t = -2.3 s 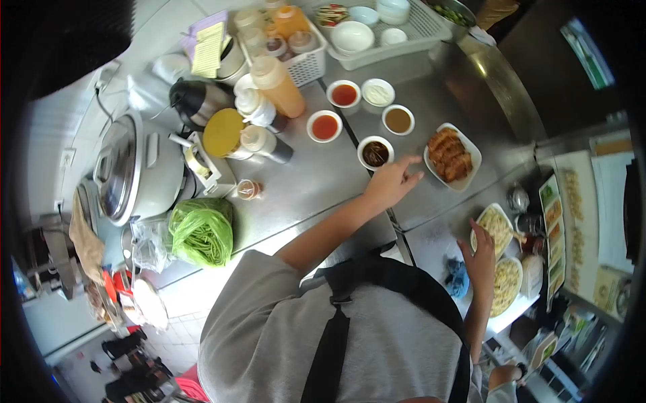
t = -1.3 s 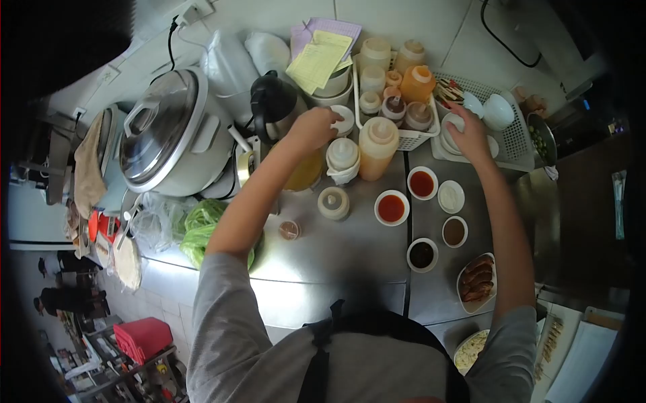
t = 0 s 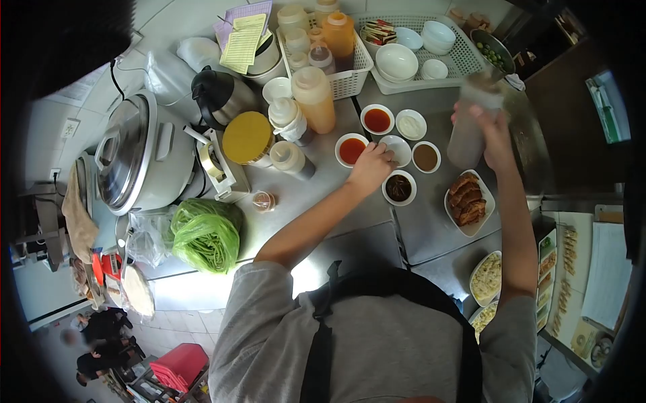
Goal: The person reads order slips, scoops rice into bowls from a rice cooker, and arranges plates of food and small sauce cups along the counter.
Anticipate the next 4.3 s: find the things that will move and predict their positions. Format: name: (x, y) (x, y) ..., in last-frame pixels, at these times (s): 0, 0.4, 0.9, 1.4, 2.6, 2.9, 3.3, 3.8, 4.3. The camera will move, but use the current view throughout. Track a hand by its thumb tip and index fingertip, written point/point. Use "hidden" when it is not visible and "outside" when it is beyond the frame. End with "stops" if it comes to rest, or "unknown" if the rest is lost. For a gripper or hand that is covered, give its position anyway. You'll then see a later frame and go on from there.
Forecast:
white square plate of sliced fried cutlet: (468, 201) (468, 201) (468, 201) (468, 201) (468, 201) (468, 201) (468, 201) (471, 203) (500, 166)
white square bowl of fried rice: (488, 277) (488, 277) (488, 277) (488, 277) (488, 277) (488, 277) (488, 277) (488, 277) (501, 252)
squeeze bottle of brown sauce: (472, 123) (445, 152) (445, 141) (448, 139) (346, 47) (355, 58) stops
left hand: (388, 169)/(394, 163) (373, 179)/(379, 166) (350, 233)/(356, 220) (363, 217)/(368, 203) (347, 207)/(354, 189) (400, 251)/(405, 251) (447, 275)/(448, 269) (452, 212)/(446, 202) (486, 164)/(481, 163)
right hand: (464, 112)/(462, 92) (442, 163)/(437, 136) (438, 139)/(429, 129) (439, 136)/(431, 128) (338, 65)/(350, 33) (373, 112)/(378, 104) (455, 333)/(447, 331) (469, 310)/(469, 298) (493, 266)/(492, 265)

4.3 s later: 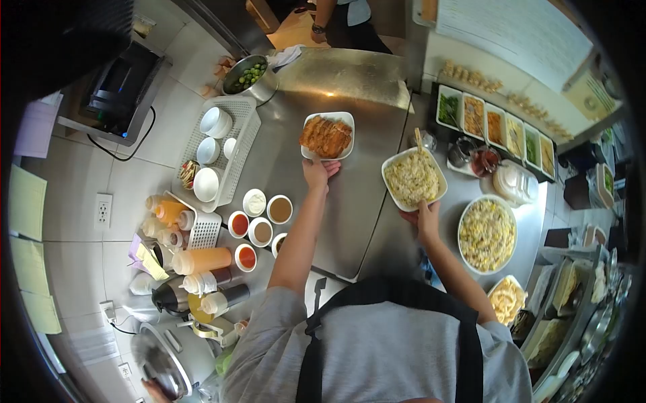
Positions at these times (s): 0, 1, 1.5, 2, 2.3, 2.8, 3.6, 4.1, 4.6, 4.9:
white square plate of sliced fried cutlet: (327, 136) (348, 100) stops
white square bowl of fried rice: (414, 178) (367, 115) stops
large round bowl of fried rice: (487, 235) (487, 235) (484, 234) (338, 179) (331, 169) stops
white square plate of pale fried strips: (507, 299) (507, 299) (507, 299) (507, 299) (507, 299) (501, 302) (459, 272) (436, 265) (413, 242) (391, 205)
blue cleaning cloth: (429, 272) (429, 272) (444, 295) (454, 308) (547, 280) (505, 265) (504, 247) (475, 258) (430, 294) (442, 278)
left hand: (314, 154)/(317, 155) (306, 143)/(305, 141) (458, 235)/(456, 219) (326, 209)/(327, 198) (320, 201)/(323, 194) (488, 301)/(490, 286) (435, 283)/(436, 263) (418, 284)/(416, 270) (416, 264)/(421, 270) (396, 225)/(405, 230)
right hand: (420, 197)/(424, 193) (414, 196)/(413, 195) (442, 315)/(449, 307) (467, 310)/(470, 304) (551, 295)/(551, 289) (515, 277)/(515, 271) (512, 253)/(511, 243) (479, 254)/(477, 250) (432, 290)/(429, 285) (447, 268)/(445, 262)

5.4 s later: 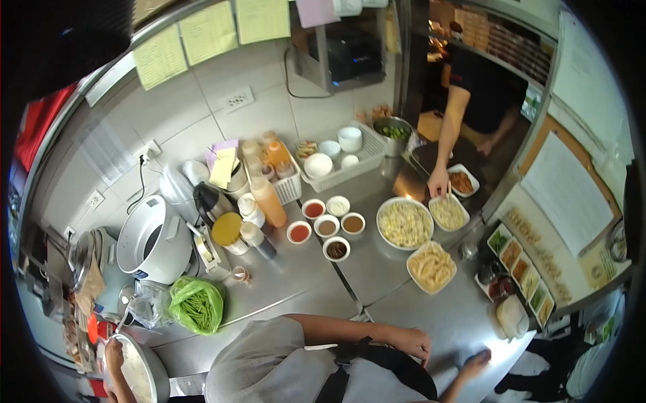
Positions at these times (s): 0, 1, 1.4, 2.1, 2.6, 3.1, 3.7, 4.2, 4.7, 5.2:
blue cleaning cloth: (439, 343) (460, 333) (460, 333) (451, 363) (461, 339) (459, 334) (442, 329) stops
yellow order slip: (262, 18) (262, 18) (262, 18) (262, 18) (262, 18) (262, 18) (273, 80) (205, 190) (217, 198) (297, 274)
blue pen: hidden hidden hidden hidden hidden hidden hidden (342, 83) (355, 79) (308, 269)
left hand: (419, 365)/(416, 363) (258, 18)/(254, 4) (263, 34)/(256, 16) (307, 101)/(312, 89) (311, 33)/(309, 21) (318, 32)/(320, 20) (259, 88)/(256, 63) (206, 209)/(185, 181) (219, 220)/(198, 192) (297, 289)/(284, 272)
right hand: (481, 355)/(486, 351) (473, 300)/(481, 289) (471, 312)/(476, 302) (461, 357)/(458, 358) (469, 334)/(472, 326) (466, 331)/(469, 323) (398, 235)/(394, 225) (330, 86)/(340, 75) (353, 77)/(355, 77) (305, 264)/(302, 265)

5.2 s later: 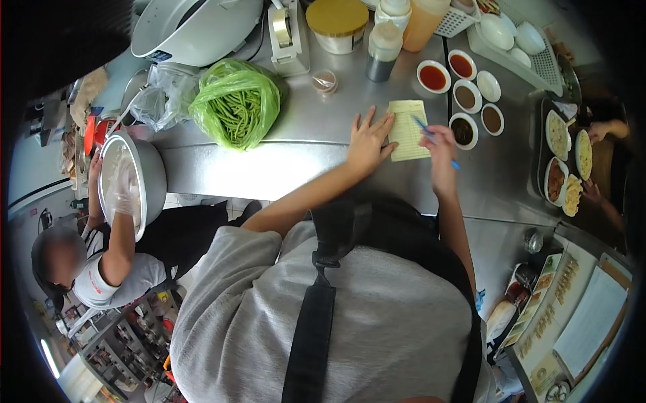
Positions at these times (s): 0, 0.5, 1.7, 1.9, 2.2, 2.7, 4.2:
yellow order slip: (409, 130) (407, 130) (407, 130) (407, 130) (407, 130) (409, 131) outside
blue pen: (435, 141) (418, 141) (424, 146) (423, 152) (419, 153) (445, 192) (615, 166)
right hand: (438, 135)/(429, 129) (404, 129)/(406, 124) (413, 137)/(414, 131) (410, 141)/(411, 135) (411, 140)/(412, 133) (443, 177)/(446, 170) (619, 159)/(613, 132)

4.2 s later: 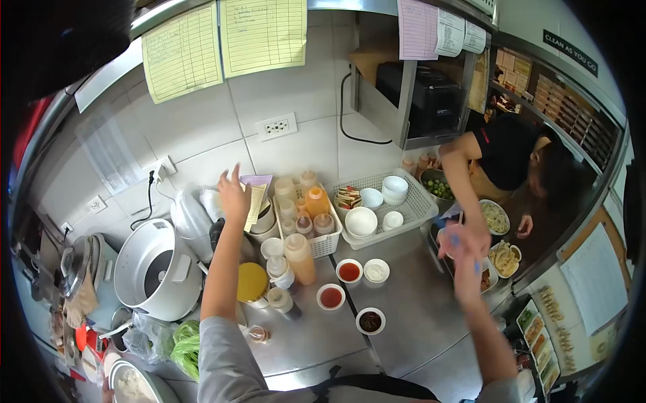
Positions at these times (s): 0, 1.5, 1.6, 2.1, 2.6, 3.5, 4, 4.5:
yellow order slip: (263, 35) (349, 23) (354, 23) stops
yellow order slip: (183, 52) (183, 52) (183, 52) (181, 54) (275, 25) stops
left hand: (246, 183)/(240, 167) (363, 31)/(349, 35) (373, 25)/(356, 31) (150, 57)/(145, 55) (262, 25)/(239, 8) outside (383, 388)/(384, 389) (394, 381)/(388, 383)
right hand: (462, 244)/(448, 230) (430, 228)/(425, 213) (425, 280)/(421, 264) (399, 379)/(402, 378) (390, 384)/(397, 385) (389, 380)/(390, 381) (385, 376)/(385, 373) (393, 383)/(394, 379)

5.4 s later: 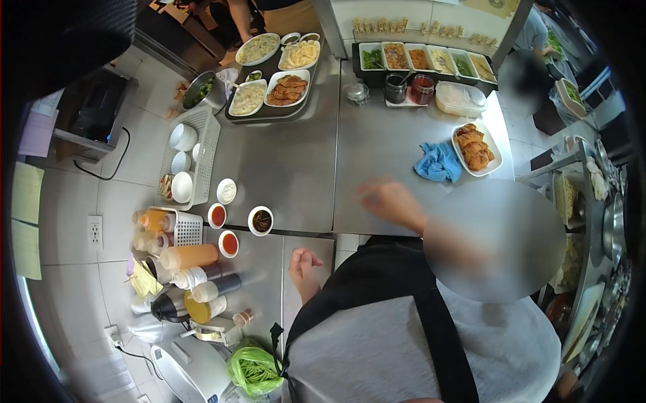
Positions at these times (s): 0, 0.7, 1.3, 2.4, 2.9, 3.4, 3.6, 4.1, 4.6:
blue cleaning cloth: (438, 162) (336, 137) hidden (478, 141) (416, 159) (431, 155) (453, 153) (464, 163) (433, 160)
white square plate of fried pork pieces: (475, 148) (475, 148) (475, 148) (478, 169) (448, 188) (444, 185) (442, 184) (437, 188) (427, 190)
left hand: (307, 251)/(314, 255) (342, 261)/(344, 260) (419, 190)/(413, 181) (447, 182)/(447, 179) (410, 186)/(415, 184) (408, 182)/(411, 176) (408, 188)/(408, 185) (417, 160)/(415, 156) (400, 164)/(395, 164)
right hand: (366, 202)/(362, 193) (322, 122)/(316, 111) (440, 186)/(431, 165) (492, 154)/(478, 148) (419, 158)/(411, 153) (438, 156)/(432, 149) (454, 142)/(452, 134) (455, 152)/(454, 148) (433, 161)/(434, 155)

